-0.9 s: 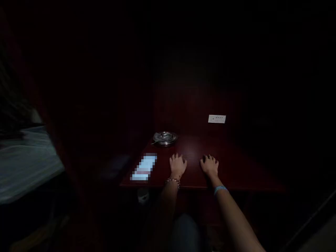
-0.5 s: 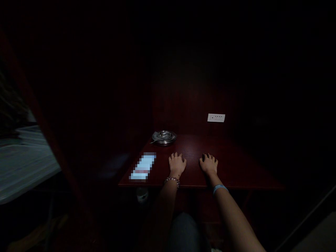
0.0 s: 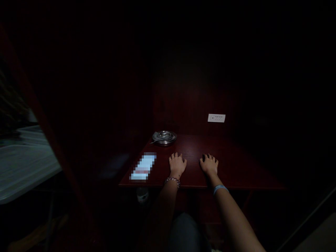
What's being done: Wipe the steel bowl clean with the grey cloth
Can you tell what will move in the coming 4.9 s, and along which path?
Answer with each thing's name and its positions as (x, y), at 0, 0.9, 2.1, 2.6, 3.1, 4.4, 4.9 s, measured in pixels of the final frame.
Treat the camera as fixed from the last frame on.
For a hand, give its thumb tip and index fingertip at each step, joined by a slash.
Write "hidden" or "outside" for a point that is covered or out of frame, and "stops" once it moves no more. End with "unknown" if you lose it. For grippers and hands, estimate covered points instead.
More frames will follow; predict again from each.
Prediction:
left hand: (184, 159)/(182, 155) (184, 159)/(182, 155) (184, 159)/(182, 155) (184, 159)/(182, 155) (184, 159)/(182, 155) (180, 156)/(179, 149) (162, 142)/(165, 133)

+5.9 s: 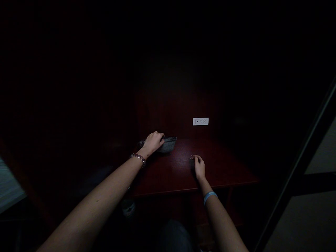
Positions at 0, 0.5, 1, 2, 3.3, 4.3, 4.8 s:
grey cloth: (167, 145) (181, 175) (180, 174) (181, 170) stops
left hand: (164, 140)/(164, 138) (179, 176)/(176, 166) (179, 174)/(178, 166) (180, 168)/(176, 161) stops
right hand: (197, 157)/(192, 156) (199, 157)/(195, 155) (182, 173)/(180, 165) (185, 170)/(186, 163) (184, 167)/(186, 160) stops

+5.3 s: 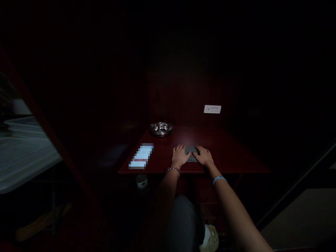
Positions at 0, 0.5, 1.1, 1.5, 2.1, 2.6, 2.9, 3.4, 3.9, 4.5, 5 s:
grey cloth: (191, 153) (191, 153) (191, 154) (190, 152) (189, 152) (189, 152) (191, 152) (211, 156) (212, 156) (214, 155) (214, 166)
steel bowl: (161, 128) (161, 128) (161, 128) (161, 128) (164, 127) (176, 121) (184, 136) (188, 150) stops
right hand: (193, 152)/(195, 146) (193, 152)/(195, 146) (195, 151)/(198, 146) (195, 150)/(198, 146) (195, 150)/(198, 146) (194, 150)/(198, 146) (196, 151)/(199, 145) (217, 155)/(217, 148) (216, 155)/(215, 147) (211, 159)/(208, 151) (212, 177)/(207, 163)

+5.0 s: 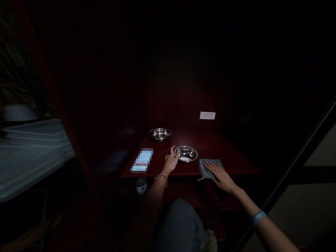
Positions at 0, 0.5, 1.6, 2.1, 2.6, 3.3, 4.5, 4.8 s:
grey cloth: (211, 168) hidden (191, 151) stops
steel bowl: (185, 154) (186, 154) (184, 151) (186, 147) (189, 147) (189, 146) stops
left hand: (179, 151)/(176, 148) (180, 153)/(180, 151) (179, 155)/(179, 153) (179, 147)/(170, 140) (181, 147)/(184, 147) unknown

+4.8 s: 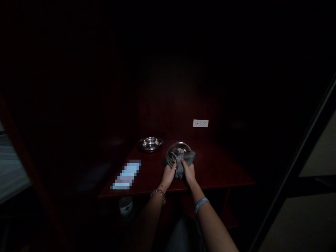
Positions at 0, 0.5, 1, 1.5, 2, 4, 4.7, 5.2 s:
right hand: (182, 160)/(181, 159) (182, 161)/(181, 160) (183, 161)/(182, 159) (184, 162)/(184, 162) (180, 163)/(180, 161) (187, 163)/(185, 165) (186, 163)/(184, 165) (183, 165)/(182, 166)

